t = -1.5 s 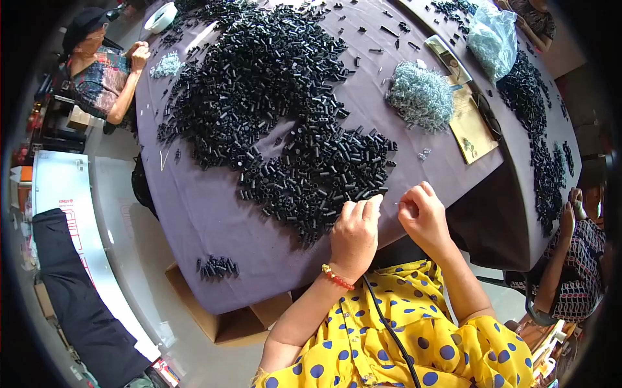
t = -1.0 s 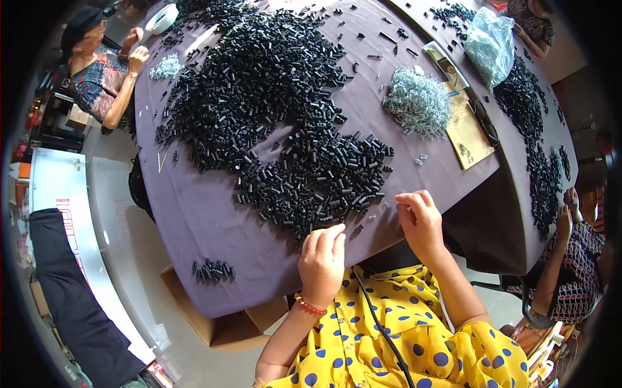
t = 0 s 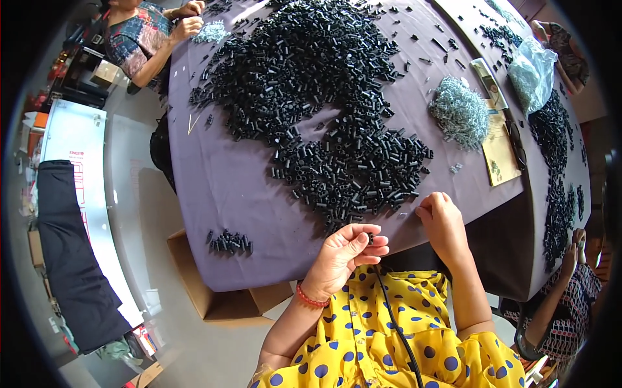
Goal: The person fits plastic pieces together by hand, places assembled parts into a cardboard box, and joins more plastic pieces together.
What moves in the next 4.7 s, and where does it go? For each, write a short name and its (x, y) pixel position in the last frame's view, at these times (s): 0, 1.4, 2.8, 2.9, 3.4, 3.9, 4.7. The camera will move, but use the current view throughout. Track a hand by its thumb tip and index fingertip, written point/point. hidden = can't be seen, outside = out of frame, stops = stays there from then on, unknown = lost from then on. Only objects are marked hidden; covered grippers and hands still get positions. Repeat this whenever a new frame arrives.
small black plastic piece: (370, 239) (369, 240) (345, 245) (341, 240) (332, 236) (321, 223) (297, 194)
left hand: (363, 235)/(375, 227) (362, 234)/(372, 226) (340, 239)/(349, 231) (335, 234)/(346, 226) (326, 230)/(336, 220) (324, 232)/(333, 222) (286, 187)/(304, 179)
right hand: (422, 209)/(428, 206) (384, 229)/(380, 224) (361, 222)/(347, 203) (365, 222)/(346, 204) (366, 221)/(343, 198) (351, 206)/(323, 186) (356, 257)/(322, 260)

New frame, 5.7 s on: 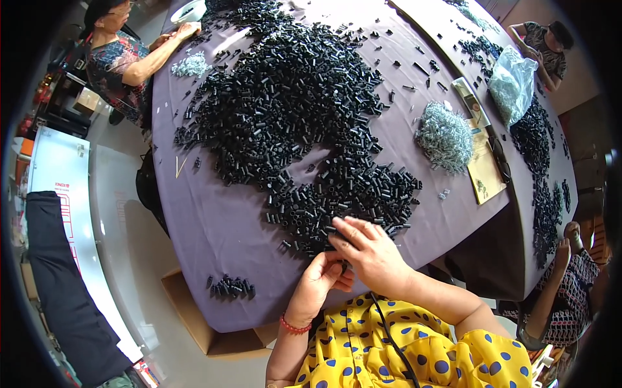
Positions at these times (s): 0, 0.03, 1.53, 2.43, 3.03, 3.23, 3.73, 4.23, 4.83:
small black plastic piece: (344, 266) (344, 265) (360, 277) (354, 265) stops
small black plastic piece: hidden hidden hidden (383, 244) (366, 258) (369, 260) (363, 260) stops
left hand: (338, 262)/(348, 256) (338, 262)/(348, 256) (354, 273)/(364, 265) (345, 260)/(356, 255) (341, 262)/(355, 259) (340, 263)/(352, 259) (345, 267)/(354, 258) (347, 270)/(350, 256) (346, 273)/(346, 259)
right hand: (353, 258)/(336, 233) (356, 252)/(339, 226) (409, 209)/(414, 204) (390, 241)/(384, 239) (372, 252)/(366, 252) (374, 252)/(369, 255) (369, 257)/(365, 253) stops

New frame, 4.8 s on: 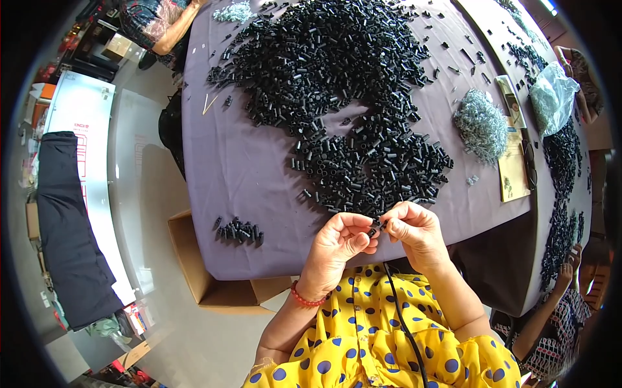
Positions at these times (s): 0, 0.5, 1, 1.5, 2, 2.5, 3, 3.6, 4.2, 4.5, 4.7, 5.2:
left hand: (363, 234)/(366, 221) (364, 237)/(366, 222) (364, 235)/(367, 224) (365, 234)/(368, 223) (363, 234)/(366, 223) (364, 232)/(366, 222) (368, 226)/(367, 210) (370, 224)/(370, 208) (370, 224)/(374, 212) (367, 225)/(375, 223) (369, 227)/(376, 227) (373, 229)/(380, 230)
right hand: (391, 222)/(390, 220) (389, 222)/(383, 217) (385, 224)/(380, 218) (385, 225)/(379, 218) (382, 224)/(377, 220) (379, 228)/(377, 223) (380, 235)/(380, 211) (381, 233)/(379, 213) (378, 234)/(379, 212) (375, 238)/(378, 216) (372, 242)/(377, 221) (378, 239)/(378, 221)

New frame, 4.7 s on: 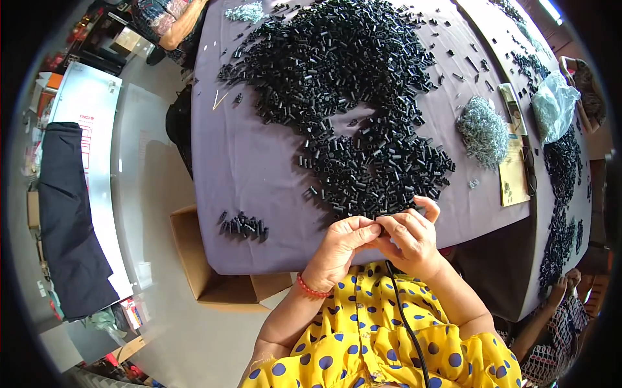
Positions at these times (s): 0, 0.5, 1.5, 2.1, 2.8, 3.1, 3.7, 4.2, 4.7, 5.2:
small bunch of assembled black plastic parts: (244, 226) (244, 226) (244, 226) (253, 224) (235, 232) (218, 242) (217, 261) (227, 274) (242, 290) (247, 290)
left hand: (372, 224)/(379, 225) (376, 227)/(383, 229) (240, 223)/(228, 220) (245, 215)/(240, 207) (227, 225)/(226, 218) (221, 226)/(223, 217) (205, 248)/(207, 247) (216, 261)/(217, 253) (233, 273)/(236, 269) (239, 272)/(242, 266)
right hand: (375, 240)/(380, 219) (381, 237)/(381, 219) (306, 251)/(292, 227) (262, 221)/(255, 204) (247, 232)/(234, 217) (228, 249)/(207, 235) (276, 225)/(269, 211) (251, 224)/(243, 212) (259, 221)/(254, 217) (267, 231)/(262, 224)

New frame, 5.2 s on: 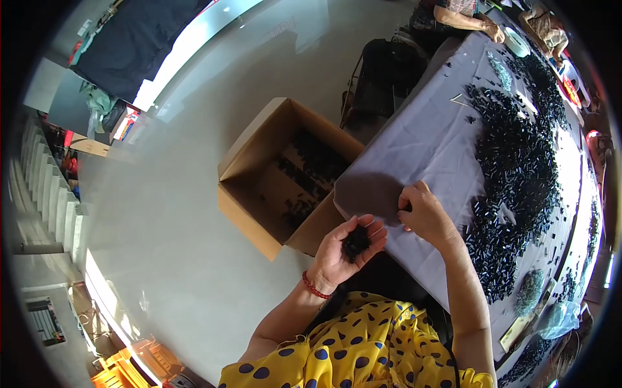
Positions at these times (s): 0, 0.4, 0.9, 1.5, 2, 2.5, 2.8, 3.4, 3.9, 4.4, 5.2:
small bunch of assembled black plastic parts: (356, 242) (374, 243) (331, 230) hidden hidden hidden hidden hidden hidden hidden hidden
tiny metal spring: hidden hidden hidden hidden (483, 305) (483, 305) (483, 305) hidden hidden (480, 293) (479, 289)
left hand: (351, 218)/(366, 219) (369, 218)/(386, 220) (324, 206)/(334, 208) (300, 206)/(300, 207) (270, 194)/(264, 187) (456, 283)/(459, 278) (451, 279)/(458, 276) (460, 284)/(462, 281) (464, 285)/(470, 279) (466, 288)/(469, 282) (466, 290)/(468, 285)
right hand: (403, 215)/(405, 206) (401, 229)/(403, 221) (422, 243)/(416, 225) (446, 308)/(446, 299) (448, 306)/(449, 299) (453, 312)/(460, 304) (470, 312)/(479, 308) (470, 306)/(475, 307) (473, 304)/(476, 302) (475, 299)/(480, 291) (471, 296)/(482, 289)

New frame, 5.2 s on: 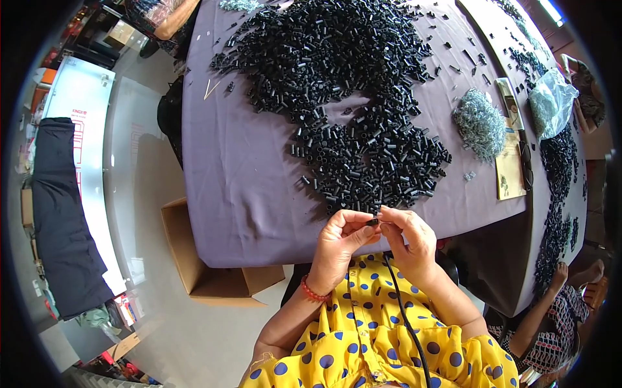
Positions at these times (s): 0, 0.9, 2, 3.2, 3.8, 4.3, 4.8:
small black plastic piece: (372, 223) (369, 238) (355, 230) (357, 231) (357, 226) stops
small black plastic piece: hidden hidden hidden hidden (375, 205) (371, 212) (370, 216)
left hand: (368, 227)/(368, 218) (361, 237)/(366, 229) (347, 231)/(352, 220) (348, 230)/(352, 218) stops
right hand: (384, 225)/(383, 211) (381, 238)/(375, 230) (352, 191)/(354, 186) (383, 180)/(390, 175) (382, 201)/(374, 195) (379, 211)/(374, 201) (377, 213)/(372, 204)

